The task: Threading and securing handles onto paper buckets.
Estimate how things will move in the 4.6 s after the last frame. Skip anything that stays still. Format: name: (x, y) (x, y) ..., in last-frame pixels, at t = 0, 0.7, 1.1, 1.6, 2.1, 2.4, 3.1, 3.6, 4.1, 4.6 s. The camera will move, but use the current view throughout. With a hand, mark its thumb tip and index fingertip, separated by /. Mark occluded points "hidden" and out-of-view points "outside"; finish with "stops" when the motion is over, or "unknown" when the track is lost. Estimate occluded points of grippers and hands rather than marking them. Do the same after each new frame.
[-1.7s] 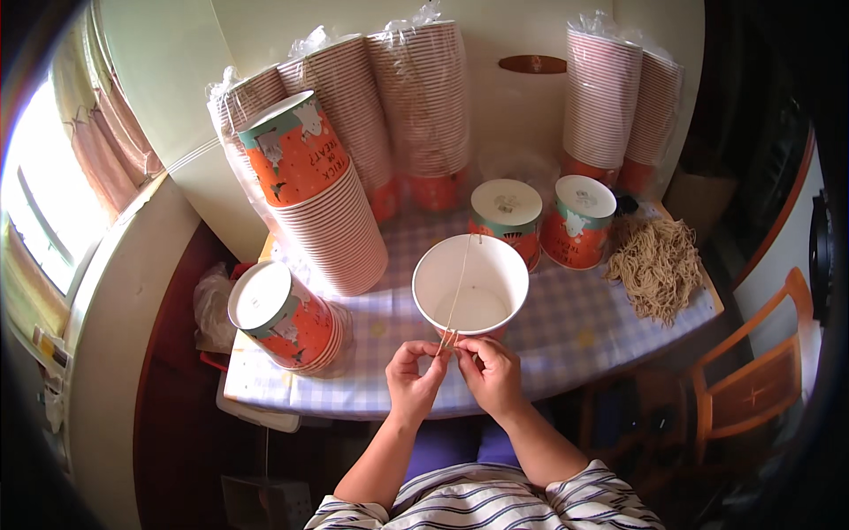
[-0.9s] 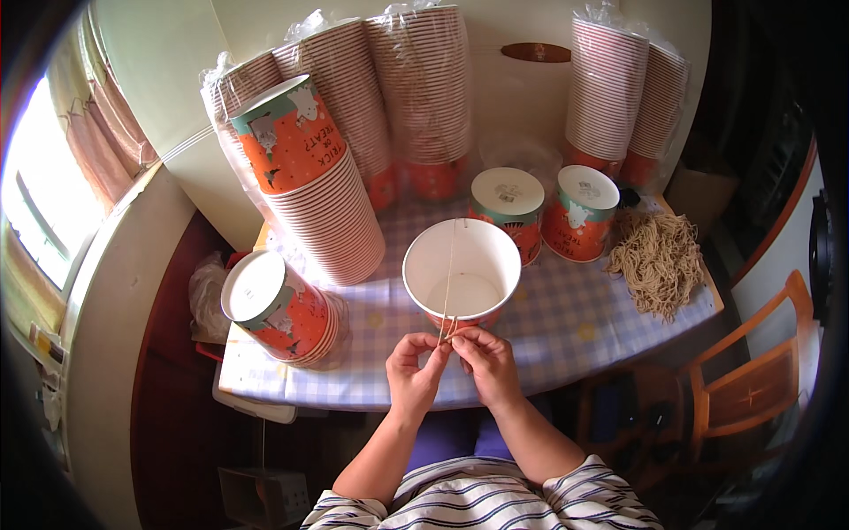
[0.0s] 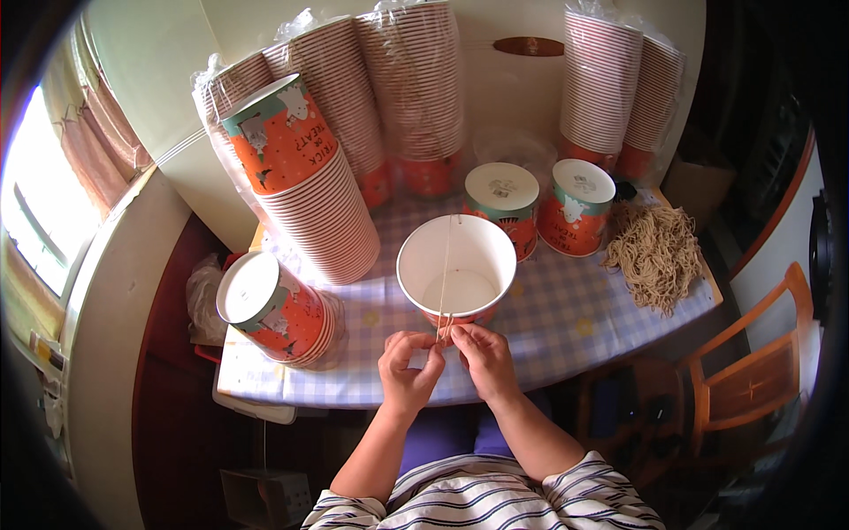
left hand: (436, 348)/(432, 343) (429, 340)/(428, 338) (431, 340)/(430, 334) (445, 337)/(441, 334) (428, 331)/(436, 331) (429, 335)/(435, 334) (429, 332)/(431, 326) (439, 338)/(437, 326) (435, 336)/(433, 336) (433, 333)/(433, 337)

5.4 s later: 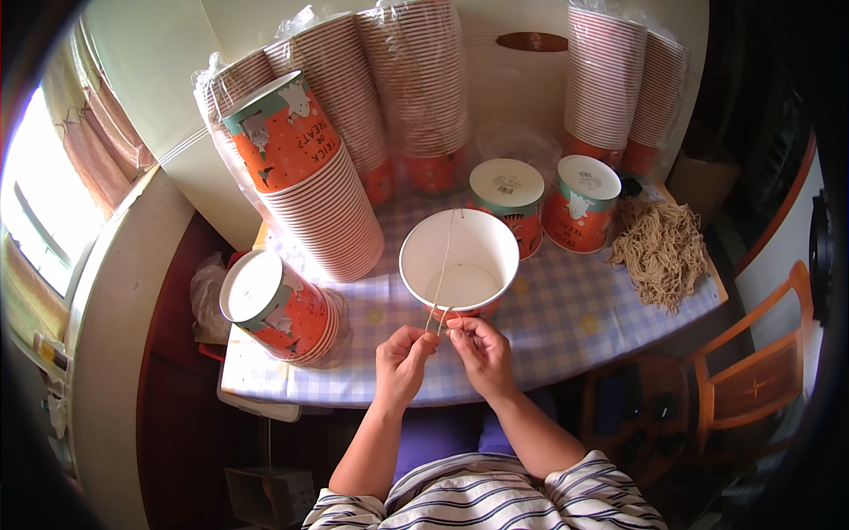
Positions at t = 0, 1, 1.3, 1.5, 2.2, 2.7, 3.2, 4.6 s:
twine handle: (438, 290) (422, 298) (415, 296) (409, 295) (413, 299) (414, 297) (419, 297) (430, 296)
left hand: (430, 334)/(436, 339) (413, 330)/(418, 337) (417, 333)/(416, 331) (437, 351)/(438, 338) (445, 342)/(446, 334) (445, 342)/(447, 335) (450, 349)/(452, 339) (452, 358)/(452, 346)
right hand: (451, 332)/(451, 327) (457, 326)/(452, 324) (458, 320)/(453, 320) (453, 321)/(450, 318) (453, 332)/(452, 329) (452, 328)/(451, 328) (454, 322)/(451, 322) (455, 307)/(453, 309)

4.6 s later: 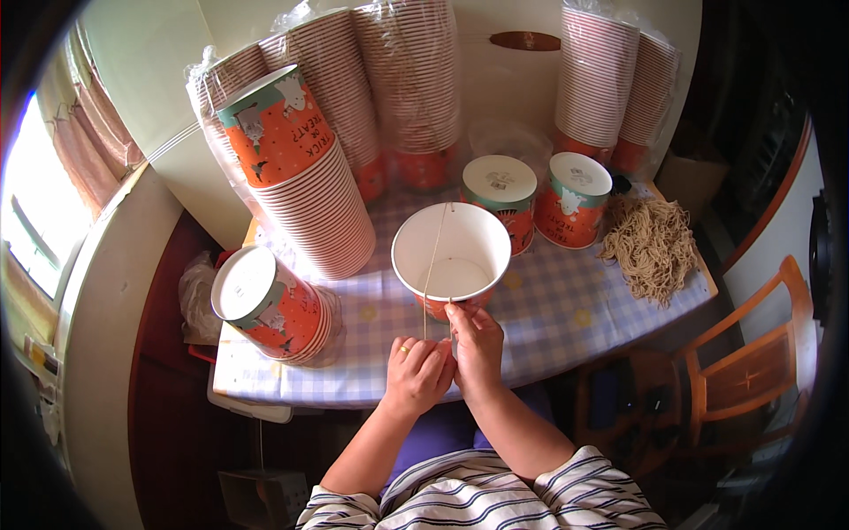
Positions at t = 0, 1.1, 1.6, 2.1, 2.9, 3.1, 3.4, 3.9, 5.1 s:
twine handle: (426, 291) (420, 295) (454, 226) hidden hidden hidden hidden hidden hidden
left hand: (448, 354)/(449, 341) (435, 352)/(440, 335) (407, 310)/(414, 273) (411, 302)/(420, 289) (442, 302)/(442, 291) (448, 303)/(445, 294) (446, 302)/(445, 291) (448, 304)/(458, 281) (449, 305)/(454, 282)
right hand: (451, 302)/(449, 304) (465, 317)/(468, 315) (455, 271)/(436, 269) (515, 291)/(508, 281) (457, 308)/(463, 303) (451, 309)/(459, 309) stops

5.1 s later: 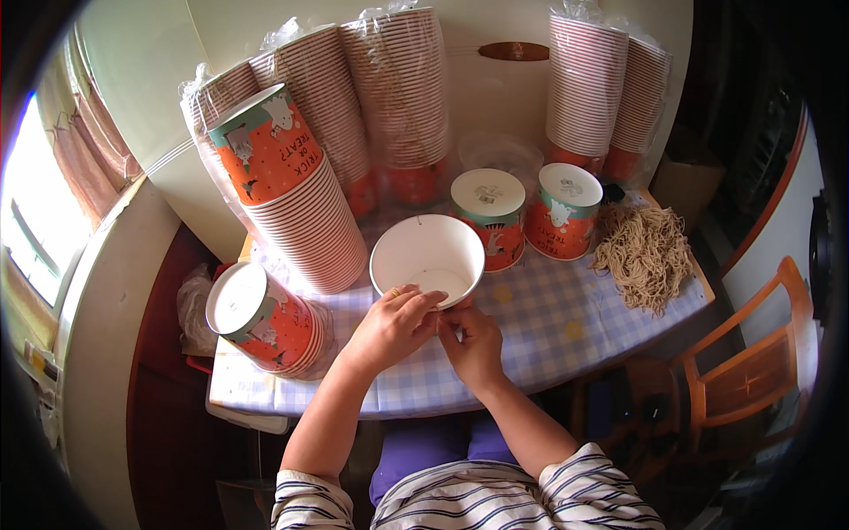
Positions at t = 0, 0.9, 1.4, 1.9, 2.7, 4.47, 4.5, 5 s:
orange paper bucket with white interior: (427, 265) (429, 265) (430, 265) (431, 266) (429, 265) (431, 274) (430, 275) (405, 284)
left hand: (436, 319)/(440, 297) (434, 320)/(444, 295) (435, 320)/(445, 296) (435, 318)/(442, 297) (432, 319)/(444, 298) (427, 324)/(436, 308) (418, 324)/(427, 310) (419, 317)/(409, 288)
right hand: (438, 323)/(444, 322) (437, 321)/(444, 322) (439, 325)/(446, 324) (439, 325)/(446, 324) (439, 323)/(444, 321) (446, 353)/(448, 344) (454, 348)/(457, 341) (475, 298)/(477, 295)

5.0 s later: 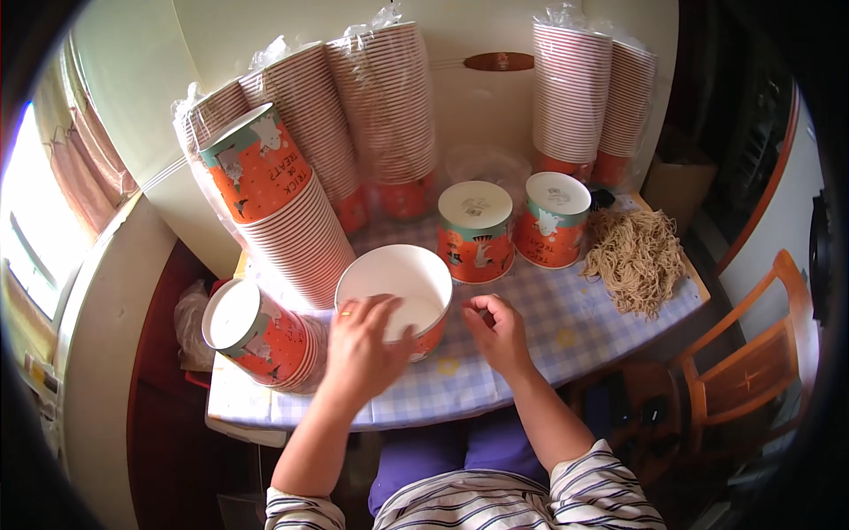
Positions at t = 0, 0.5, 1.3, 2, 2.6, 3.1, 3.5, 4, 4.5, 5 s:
left hand: (409, 330)/(398, 302) (402, 343)/(408, 331) (435, 316)/(432, 312) (441, 307)/(429, 315) (357, 333)/(367, 296) (422, 334)/(412, 303) (351, 344)/(362, 316) (385, 351)/(397, 334) (369, 346)/(383, 332) (374, 348)/(386, 333)
right hand: (465, 310)/(467, 306) (440, 313)/(443, 301) (441, 317)/(444, 313) (441, 320)/(443, 310) (453, 316)/(457, 308) (457, 327)/(463, 313) (448, 338)/(454, 327) (451, 338)/(456, 328) (462, 342)/(466, 337) (450, 350)/(452, 344)

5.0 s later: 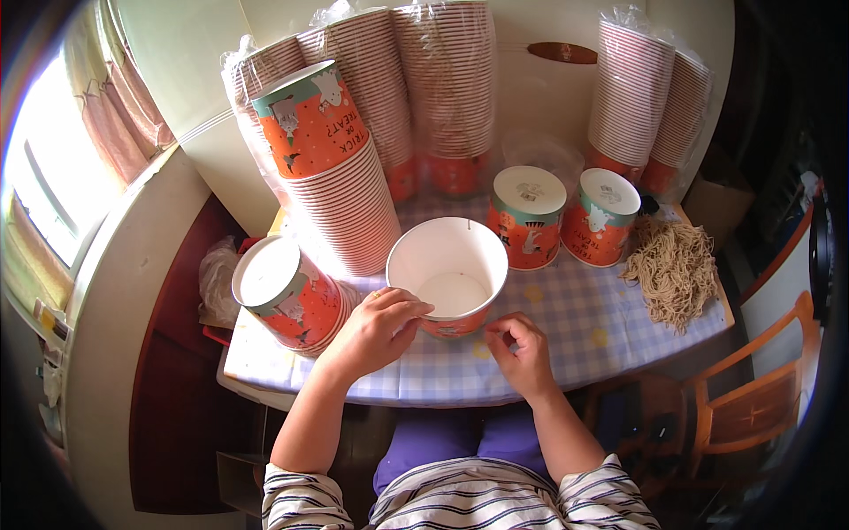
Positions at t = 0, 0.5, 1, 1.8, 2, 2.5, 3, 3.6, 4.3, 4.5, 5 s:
left hand: (414, 323)/(429, 308) (428, 330)/(439, 314) (427, 331)/(441, 313) (432, 334)/(442, 313) (426, 336)/(440, 313) (430, 332)/(444, 313) (431, 338)/(447, 314) (428, 333)/(445, 310) (430, 336)/(438, 315) (432, 338)/(439, 315) (471, 321)/(471, 307)
right hand: (488, 334)/(491, 328) (445, 348)/(451, 335) (445, 338)/(447, 335) (742, 270)/(768, 240) (574, 306)/(575, 295) (445, 342)/(450, 334) (446, 342)/(448, 340) (445, 339)/(446, 335) (443, 338)/(443, 333) (446, 339)/(446, 333) (512, 313)/(515, 306)

